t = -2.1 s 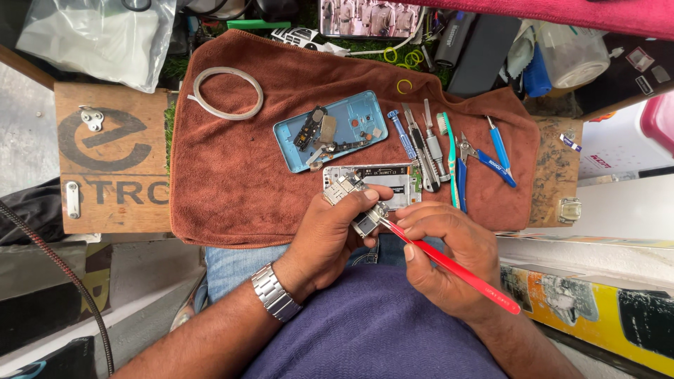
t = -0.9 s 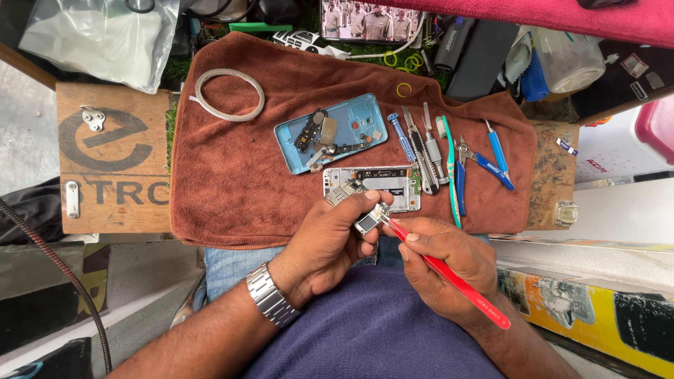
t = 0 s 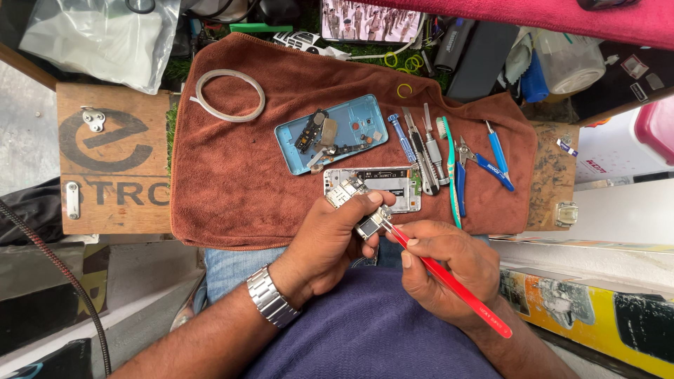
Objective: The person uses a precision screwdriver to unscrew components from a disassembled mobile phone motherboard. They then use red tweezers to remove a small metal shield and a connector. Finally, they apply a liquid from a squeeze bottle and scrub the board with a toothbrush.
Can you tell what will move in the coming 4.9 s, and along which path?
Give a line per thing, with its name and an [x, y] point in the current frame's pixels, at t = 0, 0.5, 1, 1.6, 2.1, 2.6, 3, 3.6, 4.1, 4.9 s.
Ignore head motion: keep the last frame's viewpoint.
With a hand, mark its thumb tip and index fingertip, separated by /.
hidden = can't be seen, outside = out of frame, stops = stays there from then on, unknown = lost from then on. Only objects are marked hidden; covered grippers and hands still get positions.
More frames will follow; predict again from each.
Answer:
phone motherboard: [358, 206] [359, 208] [357, 208] [358, 207] [357, 207] [355, 203] [352, 201] [354, 203] [355, 204] [347, 193]
red tweezers: [445, 277] [440, 277] [439, 275] [439, 273] [436, 272] [440, 272] [437, 268] [437, 271] [439, 273] [449, 263]
left hand: [375, 195]/[391, 202] [373, 194]/[390, 203] [369, 195]/[389, 203] [371, 195]/[389, 202] [369, 194]/[388, 201] [368, 188]/[387, 193] [368, 187]/[386, 189] [369, 189]/[386, 193] [367, 190]/[388, 195] [357, 182]/[379, 181]
right hand: [403, 250]/[416, 242] [400, 253]/[411, 242] [398, 252]/[410, 240] [398, 254]/[407, 241] [396, 254]/[405, 241] [400, 253]/[411, 239] [400, 249]/[410, 235] [398, 250]/[409, 238] [399, 254]/[405, 241] [412, 244]/[422, 230]

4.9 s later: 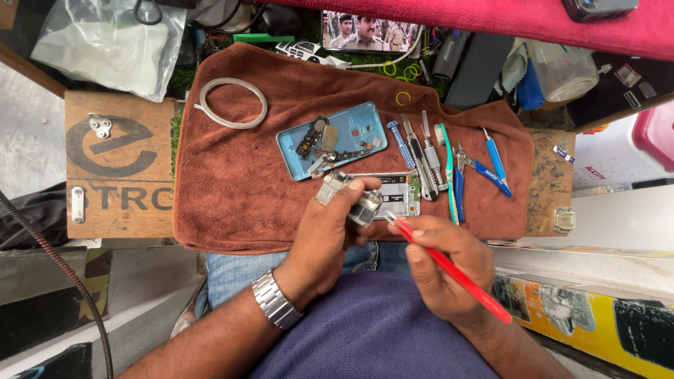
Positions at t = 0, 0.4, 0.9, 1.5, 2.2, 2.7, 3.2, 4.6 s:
phone motherboard: [349, 197] [364, 199] [369, 204] [373, 206] [370, 207] [377, 209] [384, 214] [373, 215]
red tweezers: [449, 266] [458, 256] [451, 260] [448, 260] [478, 256] [495, 238] [492, 236] [456, 264]
left hand: [358, 186]/[380, 185] [381, 209]/[387, 180] [379, 207]/[390, 182] [382, 208]/[391, 184] [372, 201]/[385, 185] [384, 210]/[394, 187] [393, 218]/[403, 194] [368, 195]/[388, 199]
right hand: [412, 248]/[423, 234] [424, 239]/[436, 225] [413, 239]/[425, 228] [412, 236]/[422, 226] [432, 234]/[461, 217] [445, 218]/[481, 210] [441, 221]/[475, 206] [411, 233]/[431, 232]

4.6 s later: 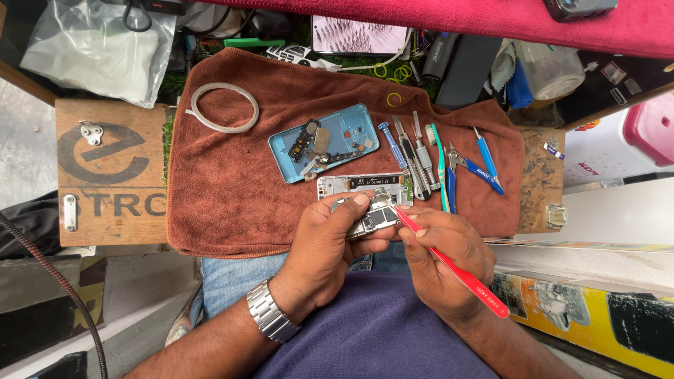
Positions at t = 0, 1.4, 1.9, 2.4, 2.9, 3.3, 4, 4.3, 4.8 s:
left hand: [360, 195]/[380, 199] [359, 194]/[383, 198] [365, 197]/[381, 193] [367, 200]/[381, 197] [364, 199]/[382, 197] [360, 195]/[383, 201] [371, 208]/[384, 199] [365, 200]/[382, 200] [360, 195]/[382, 203]
right hand: [402, 232]/[422, 230] [399, 237]/[414, 233] [404, 232]/[423, 226] [406, 233]/[424, 226] [398, 234]/[411, 228] [394, 239]/[408, 232] [403, 229]/[418, 224] [395, 239]/[409, 231] [392, 239]/[405, 228]

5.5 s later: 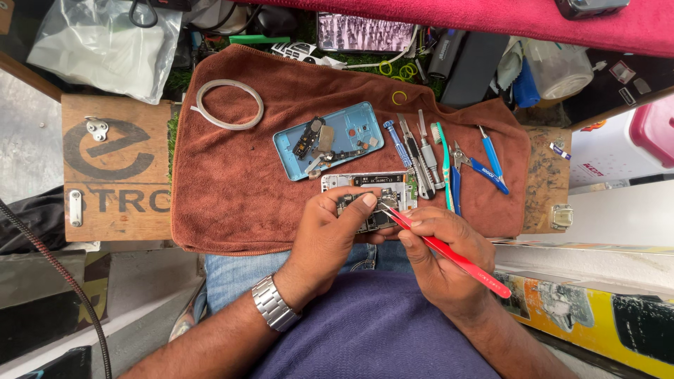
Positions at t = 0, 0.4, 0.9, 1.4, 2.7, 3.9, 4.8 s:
phone motherboard: [368, 211] [367, 210] [365, 208] [367, 208] [369, 214] [367, 207] [356, 202]
red tweezers: [444, 251] [435, 260] [445, 260] [440, 251] [425, 270] [418, 259] [424, 264]
left hand: [371, 196]/[386, 197] [369, 196]/[385, 199] [366, 193]/[383, 194] [372, 199]/[385, 189] [363, 194]/[381, 201] [366, 198]/[383, 190] [353, 192]/[366, 186]
right hand: [402, 235]/[415, 225] [390, 238]/[404, 229] [400, 239]/[421, 227] [399, 233]/[413, 223] [383, 241]/[393, 237] [393, 237]/[401, 225] [392, 238]/[401, 228]

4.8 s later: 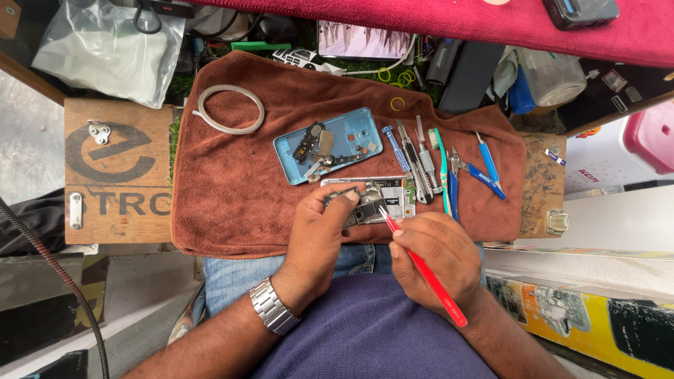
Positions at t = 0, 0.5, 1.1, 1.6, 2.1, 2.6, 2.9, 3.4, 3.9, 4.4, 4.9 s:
phone motherboard: [356, 205] [376, 209] [378, 210] [376, 213] [373, 213] [373, 213] [377, 214] [375, 207] [377, 209] [371, 211] [377, 214]
red tweezers: [422, 266] [421, 260] [420, 255] [422, 258] [418, 255] [415, 254] [418, 254] [437, 234] [430, 237] [435, 245] [433, 231]
left hand: [352, 195]/[366, 189] [377, 214]/[369, 173] [367, 207]/[373, 179] [364, 205]/[372, 181] [359, 199]/[373, 180] [360, 198]/[372, 180] [364, 201]/[376, 184] [361, 202]/[364, 179] [366, 204]/[378, 186] [362, 204]/[374, 187] [387, 223]/[391, 189]
right hand: [392, 241]/[400, 231] [403, 248]/[404, 228] [402, 238]/[403, 227] [400, 242]/[401, 231] [396, 243]/[397, 230] [393, 240]/[393, 227] [395, 240]/[395, 228] [423, 226]/[421, 214] [410, 232]/[412, 221] [424, 234]/[419, 221] [404, 219]/[409, 204]

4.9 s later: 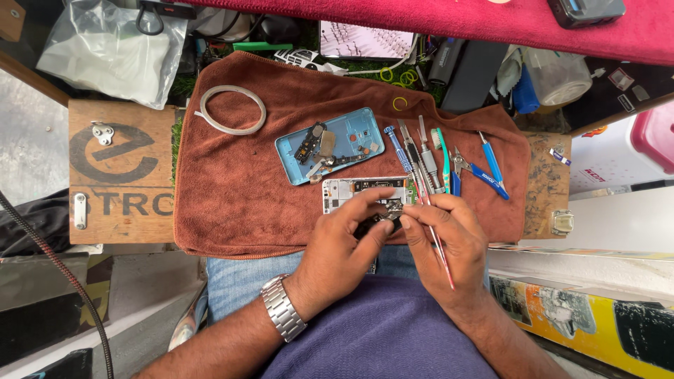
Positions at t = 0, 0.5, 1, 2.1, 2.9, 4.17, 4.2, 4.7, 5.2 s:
phone motherboard: [378, 215] [380, 225] [377, 223] [377, 224] [369, 225] [370, 214] [370, 214] [371, 218] [377, 217]
red tweezers: [435, 232] [436, 230] [421, 226] [419, 224] [408, 238] [412, 236] [412, 236] [415, 237] [423, 235]
left hand: [389, 224]/[393, 189] [388, 233]/[401, 203] [383, 231]/[392, 201] [377, 230]/[393, 205] [375, 230]/[383, 205] [382, 225]/[385, 207] [382, 225]/[385, 207] [380, 227]/[388, 207] [375, 229]/[393, 204]
right hand: [406, 220]/[410, 204] [406, 221]/[410, 209] [395, 222]/[400, 217] [397, 217]/[398, 218] [385, 234]/[385, 215] [390, 224]/[395, 208] [390, 224]/[395, 208] [393, 224]/[397, 207] [396, 224]/[405, 209]

